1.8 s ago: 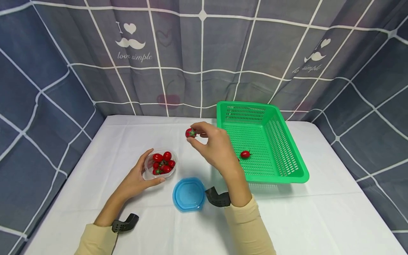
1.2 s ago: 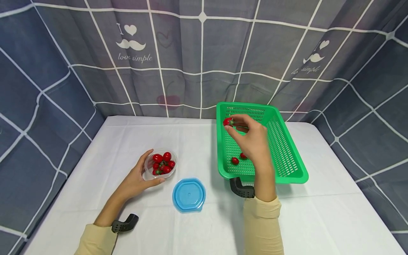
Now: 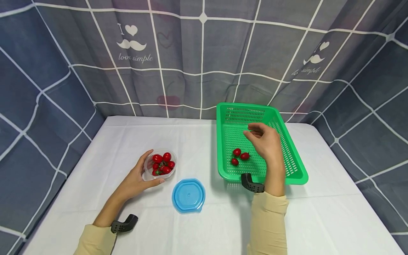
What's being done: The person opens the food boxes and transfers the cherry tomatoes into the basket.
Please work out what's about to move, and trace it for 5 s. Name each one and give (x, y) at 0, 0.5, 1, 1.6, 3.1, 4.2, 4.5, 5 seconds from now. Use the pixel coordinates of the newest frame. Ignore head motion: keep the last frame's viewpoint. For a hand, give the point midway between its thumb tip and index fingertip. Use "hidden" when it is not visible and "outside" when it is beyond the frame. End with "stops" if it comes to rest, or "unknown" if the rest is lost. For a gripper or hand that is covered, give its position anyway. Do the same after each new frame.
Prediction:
right hand: (246, 129) (229, 127) (212, 129) (189, 137) (163, 159) (159, 162) (159, 159) (160, 154)

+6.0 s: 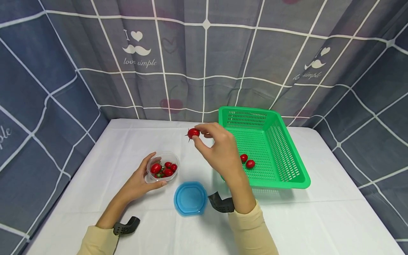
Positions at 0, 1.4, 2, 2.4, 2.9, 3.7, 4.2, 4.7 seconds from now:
red cherry tomato: (193, 133) (247, 131) (248, 134) (229, 148) stops
right hand: (194, 134) (249, 129) (250, 131) (248, 131) (237, 130) (206, 136) (181, 147) (159, 164)

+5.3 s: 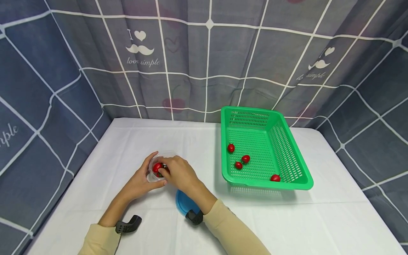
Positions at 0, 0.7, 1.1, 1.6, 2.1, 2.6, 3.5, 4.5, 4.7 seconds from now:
red cherry tomato: (157, 167) (158, 169) (157, 169) (158, 170) (158, 167) (158, 169) (158, 170) (171, 148) (178, 143)
right hand: (156, 170) (155, 171) (154, 170) (155, 171) (156, 167) (157, 171) (156, 172) (169, 150) (177, 145)

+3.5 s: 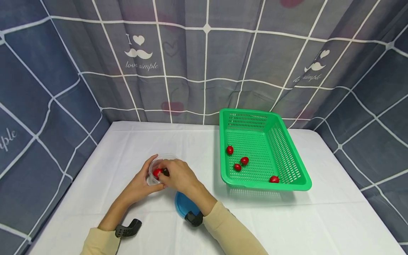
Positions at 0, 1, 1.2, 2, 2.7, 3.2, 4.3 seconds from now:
red cherry tomato: (157, 173) (170, 150) (177, 145) (214, 129) (244, 125) (253, 129) (249, 130)
right hand: (155, 175) (168, 152) (176, 147) (215, 130) (246, 125) (255, 128) (251, 128)

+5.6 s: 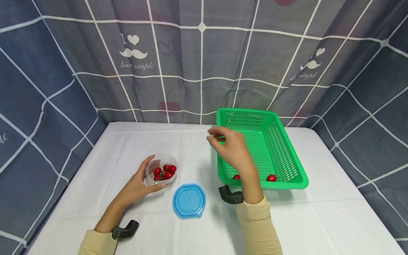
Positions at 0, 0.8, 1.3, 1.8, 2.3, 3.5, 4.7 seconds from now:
red cherry tomato: hidden hidden hidden hidden hidden (156, 176) (171, 154)
right hand: (207, 136) (175, 154) (165, 166) (162, 175) (163, 179) (152, 180) (166, 157)

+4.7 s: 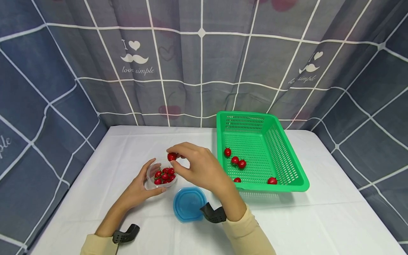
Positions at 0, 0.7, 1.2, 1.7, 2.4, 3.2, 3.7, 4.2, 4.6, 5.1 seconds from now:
red cherry tomato: (172, 157) (209, 138) (235, 129) (248, 130) (249, 132) (230, 178) stops
right hand: (167, 159) (206, 140) (234, 131) (248, 129) (248, 131) (246, 132) (225, 135) (202, 143) (183, 152) (168, 165)

